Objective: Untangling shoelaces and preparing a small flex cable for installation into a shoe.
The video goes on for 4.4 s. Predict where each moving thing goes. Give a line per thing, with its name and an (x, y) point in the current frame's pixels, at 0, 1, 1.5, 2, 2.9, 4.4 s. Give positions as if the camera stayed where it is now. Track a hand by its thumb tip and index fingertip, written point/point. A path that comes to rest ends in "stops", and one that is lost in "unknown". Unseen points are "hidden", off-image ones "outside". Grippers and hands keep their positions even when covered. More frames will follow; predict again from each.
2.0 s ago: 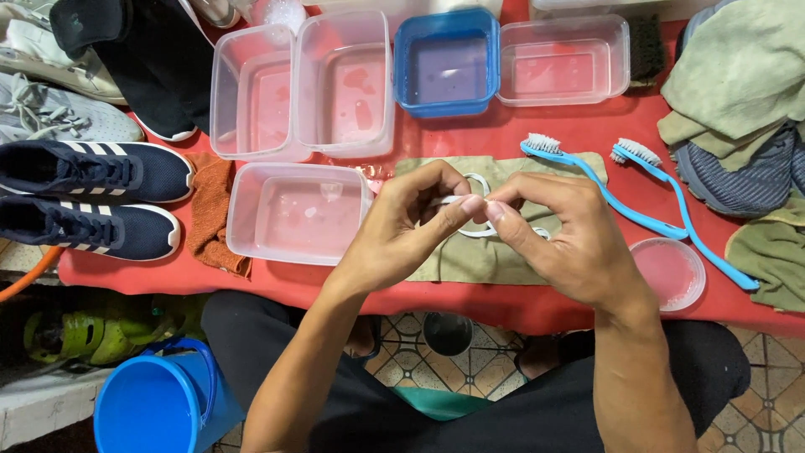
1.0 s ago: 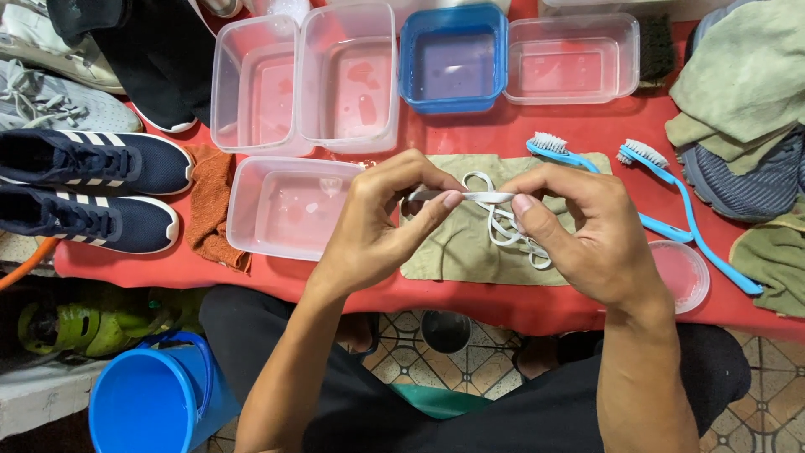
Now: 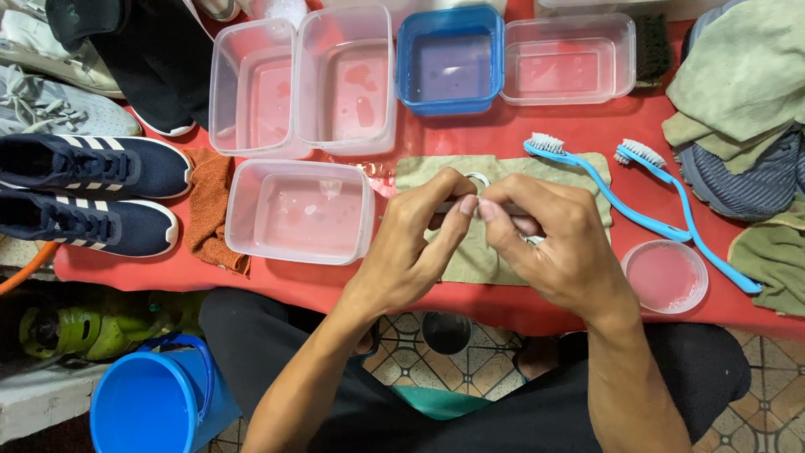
white shoelace: (479, 201) (491, 218) (493, 222) (489, 212) (494, 191) (495, 198)
left hand: (474, 202)/(471, 219) (485, 204)/(483, 215) (481, 207)/(482, 217) (485, 210)/(488, 217) (481, 217)/(486, 225) (479, 220)/(481, 229)
right hand: (485, 204)/(486, 217) (500, 201)/(500, 219) (501, 205)/(500, 217) (499, 209)/(497, 220) (499, 221)/(497, 235) (501, 222)/(498, 237)

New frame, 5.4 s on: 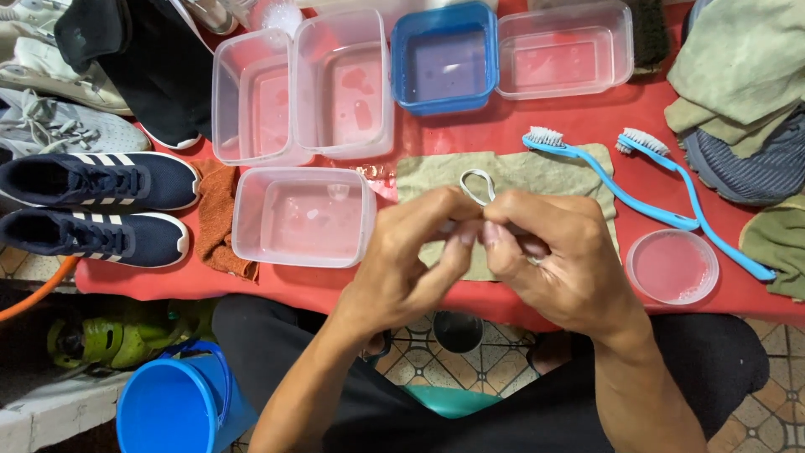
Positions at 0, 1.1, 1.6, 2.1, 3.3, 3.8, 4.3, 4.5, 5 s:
left hand: (472, 229)/(477, 235) (412, 182)/(411, 197) (456, 205)/(462, 211) (411, 174)/(411, 193) (463, 198)/(472, 200) (400, 161)/(408, 184) (413, 173)/(424, 187) (459, 196)/(469, 188) (477, 206)/(474, 209)
right hand: (490, 228)/(494, 246) (495, 210)/(496, 232) (488, 213)/(485, 229) (504, 207)/(503, 229) (509, 204)/(507, 226) (516, 202)/(511, 229) (525, 197)/(513, 219) (515, 197)/(502, 205) (498, 197)/(497, 213)

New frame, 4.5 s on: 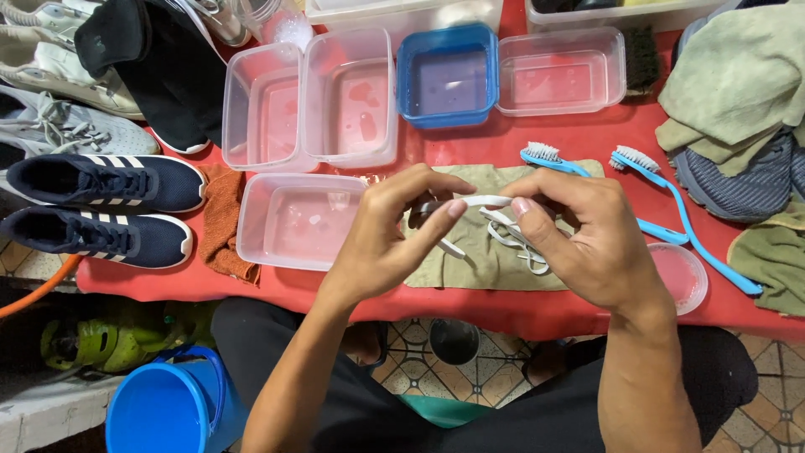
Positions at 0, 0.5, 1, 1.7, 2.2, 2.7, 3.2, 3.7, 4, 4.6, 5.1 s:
white shoelace: (492, 206) (489, 209) (479, 217) (487, 222) (479, 220) (485, 221) stops
left hand: (461, 201)/(470, 194) (478, 210)/(475, 214) (467, 215)/(469, 224) (471, 220)/(476, 230) (473, 220)/(477, 228) (477, 220)/(479, 229) (476, 220)/(481, 229) (483, 218)/(487, 227) (483, 219)/(485, 228) (481, 223)/(485, 228) (476, 219)/(473, 233)
right hand: (513, 203)/(501, 212) (497, 204)/(496, 219) (485, 217)/(490, 230) (492, 218)/(497, 235) (490, 217)/(496, 234) (491, 219)/(497, 236) (496, 220)/(498, 235) (498, 216)/(498, 233) (499, 220)/(499, 236) (497, 222)/(500, 240) (503, 219)/(497, 234)

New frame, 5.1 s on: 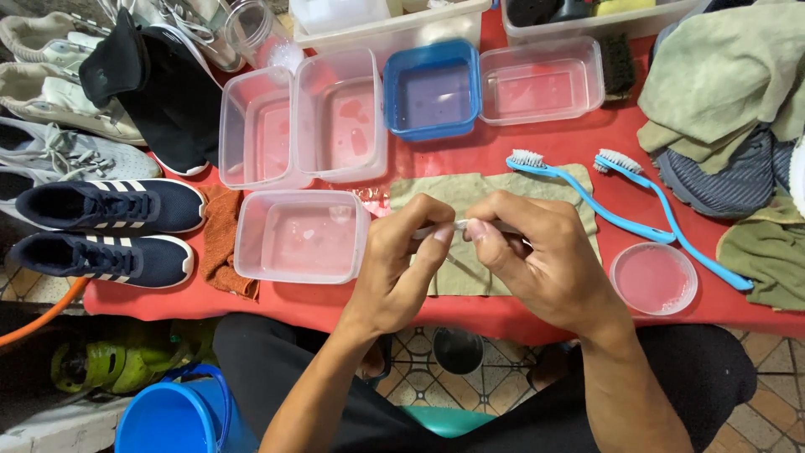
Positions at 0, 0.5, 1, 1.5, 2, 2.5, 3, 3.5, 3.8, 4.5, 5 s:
white shoelace: (460, 225) (467, 223) (465, 221) (472, 211) (484, 212) (451, 226) (459, 222) (463, 225) (489, 232) (500, 245) (503, 246)
left hand: (447, 225)/(447, 239) (438, 228)/(446, 228) (448, 228)/(453, 225) (426, 223)/(444, 219) (399, 236)/(419, 209) (421, 238)/(425, 225) (438, 223)/(443, 227) (454, 228)/(454, 228) (448, 228)/(452, 233) (451, 237)/(462, 239) (454, 234)/(463, 236)
right hand: (472, 225)/(470, 239) (488, 220)/(479, 235) (476, 219)/(477, 232) (490, 206)/(486, 215) (511, 195)/(506, 213) (464, 227)/(468, 230) (474, 221)/(478, 229) (469, 229)/(472, 238) (467, 231)/(468, 235) (471, 236)/(479, 247) (475, 231)/(474, 239)

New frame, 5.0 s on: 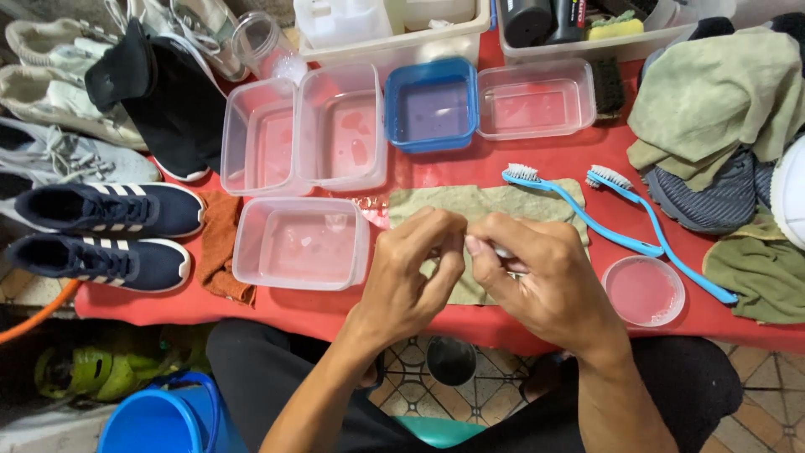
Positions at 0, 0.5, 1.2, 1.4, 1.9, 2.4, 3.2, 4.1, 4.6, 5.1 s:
white shoelace: (501, 254) (472, 250) (456, 231) (461, 226) (440, 236) (390, 243) (424, 247) (422, 236) (427, 231) (414, 246)
left hand: (454, 241)/(462, 244) (449, 236)/(453, 237) (417, 207)/(418, 213) (427, 194)/(429, 195) (413, 244)/(434, 220) (368, 252)/(388, 231) (418, 231)/(424, 248) (408, 229)/(411, 244) (415, 238)/(419, 254) (408, 240)/(410, 254)
right hand: (474, 239)/(473, 247) (484, 224)/(467, 223) (472, 237)/(471, 263) (487, 229)/(483, 258) (458, 244)/(461, 269) (408, 255)/(416, 272) (421, 237)/(427, 263) (428, 230)/(432, 257) (426, 236)/(429, 256) (419, 243)/(428, 265)

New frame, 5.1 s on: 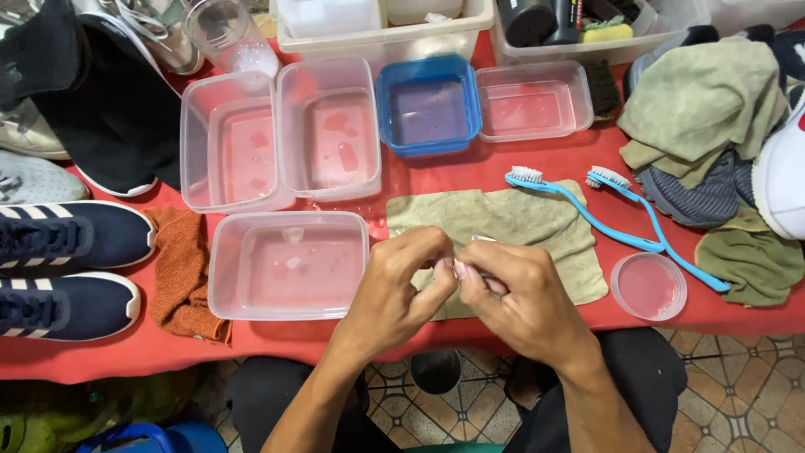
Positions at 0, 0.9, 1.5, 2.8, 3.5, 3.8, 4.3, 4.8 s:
white shoelace: (457, 266) (460, 273) (457, 270) (462, 265) (457, 270) (451, 255) (454, 262) (457, 249)
left hand: (453, 260)/(455, 275) (449, 270)/(443, 282) (445, 269)/(445, 277) (449, 270)/(443, 283) (447, 265)/(441, 281) (429, 244)/(424, 266) (444, 254)/(440, 271) (429, 234)/(445, 241)
right hand: (461, 261)/(469, 286) (464, 267)/(489, 292) (464, 261)/(484, 287) (463, 262)/(486, 290) (462, 263)/(472, 285) (477, 251)/(468, 279) (463, 260)/(477, 288) (488, 249)/(493, 280)

